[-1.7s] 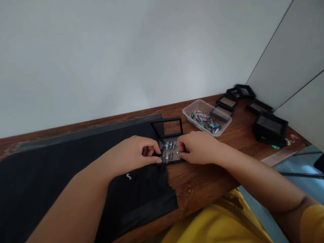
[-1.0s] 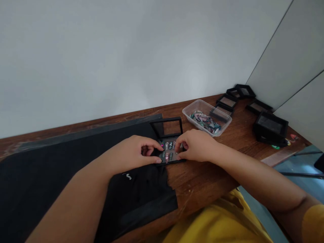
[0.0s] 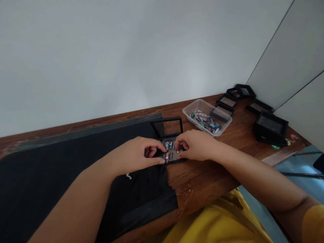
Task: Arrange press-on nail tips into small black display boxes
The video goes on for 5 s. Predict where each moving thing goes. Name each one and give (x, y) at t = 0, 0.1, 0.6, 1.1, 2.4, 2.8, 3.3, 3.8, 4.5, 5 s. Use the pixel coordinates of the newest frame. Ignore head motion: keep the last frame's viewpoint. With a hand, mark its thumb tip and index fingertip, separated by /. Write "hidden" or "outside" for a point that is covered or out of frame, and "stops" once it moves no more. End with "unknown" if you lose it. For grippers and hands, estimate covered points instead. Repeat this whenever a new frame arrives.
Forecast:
left hand: (165, 161)/(163, 156) (164, 162)/(162, 157) (163, 161)/(161, 157) (163, 161)/(160, 157) (160, 148)/(159, 145) (160, 148)/(159, 145) (161, 147)/(160, 143) (163, 146)/(164, 143) (163, 146)/(160, 144) (163, 146)/(159, 145)
right hand: (180, 156)/(176, 151) (179, 156)/(177, 152) (178, 156)/(176, 150) (175, 157)/(174, 152) (172, 147)/(174, 142) (172, 146)/(174, 143) (171, 148)/(174, 143) (173, 146)/(174, 141) stops

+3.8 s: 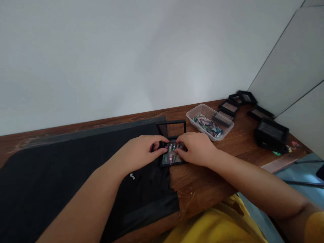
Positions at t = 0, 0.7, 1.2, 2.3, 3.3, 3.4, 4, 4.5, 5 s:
left hand: (166, 149)/(167, 145) (165, 148)/(162, 146) (165, 148)/(162, 147) (161, 149)/(160, 150) (164, 147)/(160, 149) (164, 146)/(159, 149) (163, 145)/(160, 148) (165, 147)/(164, 149) (166, 144)/(166, 148)
right hand: (176, 149)/(176, 143) (176, 147)/(177, 143) (177, 148)/(178, 144) (177, 149)/(177, 143) (176, 147)/(177, 138) (175, 147)/(175, 137) (156, 162)/(165, 149) (159, 155)/(169, 149) (160, 152)/(169, 144)

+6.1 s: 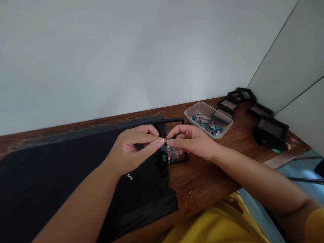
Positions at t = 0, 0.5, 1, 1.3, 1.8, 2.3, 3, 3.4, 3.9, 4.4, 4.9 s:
left hand: (163, 139)/(161, 150) (165, 139)/(168, 148) (167, 140)/(167, 151) (166, 141)/(166, 152) (167, 141)/(167, 152) (166, 136)/(159, 153) (170, 142)/(166, 144) (175, 150)/(166, 141) (175, 146)/(171, 138) (168, 141)/(165, 134) (164, 148)/(164, 143)
right hand: (159, 147)/(167, 141) (167, 141)/(168, 138) (167, 142)/(167, 139) (167, 142)/(168, 139) (169, 143)/(168, 140) (166, 142)/(167, 138) (161, 144)/(170, 132) (164, 145)/(173, 133) (165, 143)/(174, 129) (166, 132)/(173, 127) (169, 129)/(176, 128)

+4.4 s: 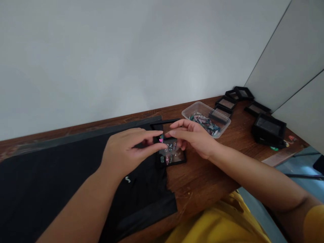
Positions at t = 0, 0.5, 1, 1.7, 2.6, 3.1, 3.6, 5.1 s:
dark nail tip with pink gem: (161, 139) (161, 146) stops
left hand: (166, 142)/(163, 136) (163, 149)/(162, 144) (165, 149)/(163, 143) (165, 150)/(163, 141) (164, 150)/(161, 140) (164, 149)/(161, 140) (164, 150)/(160, 140) (160, 141)/(158, 142)
right hand: (164, 133)/(171, 129) (166, 130)/(173, 129) (164, 131)/(175, 129) (176, 159)/(175, 152) (189, 143)/(187, 139) (186, 140)/(185, 137) (188, 138)/(187, 139) (193, 147)/(189, 148)

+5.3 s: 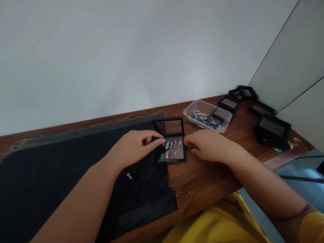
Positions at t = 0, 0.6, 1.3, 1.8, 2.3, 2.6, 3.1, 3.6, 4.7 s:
silver glitter nail tip: (189, 146) hidden hidden hidden (182, 143) (176, 143) (172, 144) (175, 142) (169, 139)
left hand: (164, 139)/(161, 140) (164, 140)/(161, 142) (164, 140)/(162, 141) (164, 140)/(162, 141) (164, 139)/(162, 141) (164, 139)/(163, 142) (173, 146)/(174, 138) (172, 142)/(176, 142) (170, 138)/(168, 143)
right hand: (194, 149)/(187, 147) (191, 148)/(190, 148) (192, 148)/(189, 148) (192, 149)/(189, 150) (186, 145)/(181, 143) (172, 149)/(176, 141) (169, 155)/(175, 134) (170, 151)/(176, 129) (165, 154)/(171, 135)

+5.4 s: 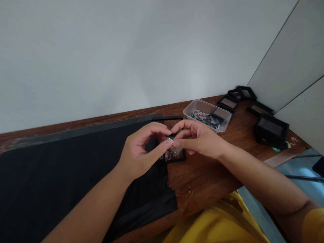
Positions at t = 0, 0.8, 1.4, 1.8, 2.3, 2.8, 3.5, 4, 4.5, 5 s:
silver glitter nail tip: (170, 138) (171, 135) (170, 133) (174, 125) (173, 127) (172, 129) (169, 134) stops
left hand: (170, 138)/(170, 135) (170, 135)/(170, 134) (166, 132)/(163, 132) (163, 133)/(158, 123) (158, 138)/(158, 124) (152, 139)/(156, 129) (155, 138)/(154, 138) (164, 130)/(161, 126) (173, 134)/(175, 135) (174, 135)/(173, 137)
right hand: (165, 152)/(172, 133) (165, 149)/(174, 130) (164, 148)/(173, 129) (176, 131)/(177, 125) (174, 132)/(176, 126) (171, 137)/(175, 129) (167, 146)/(173, 132) (167, 141)/(173, 132) (162, 144)/(174, 129) (161, 148)/(171, 132)

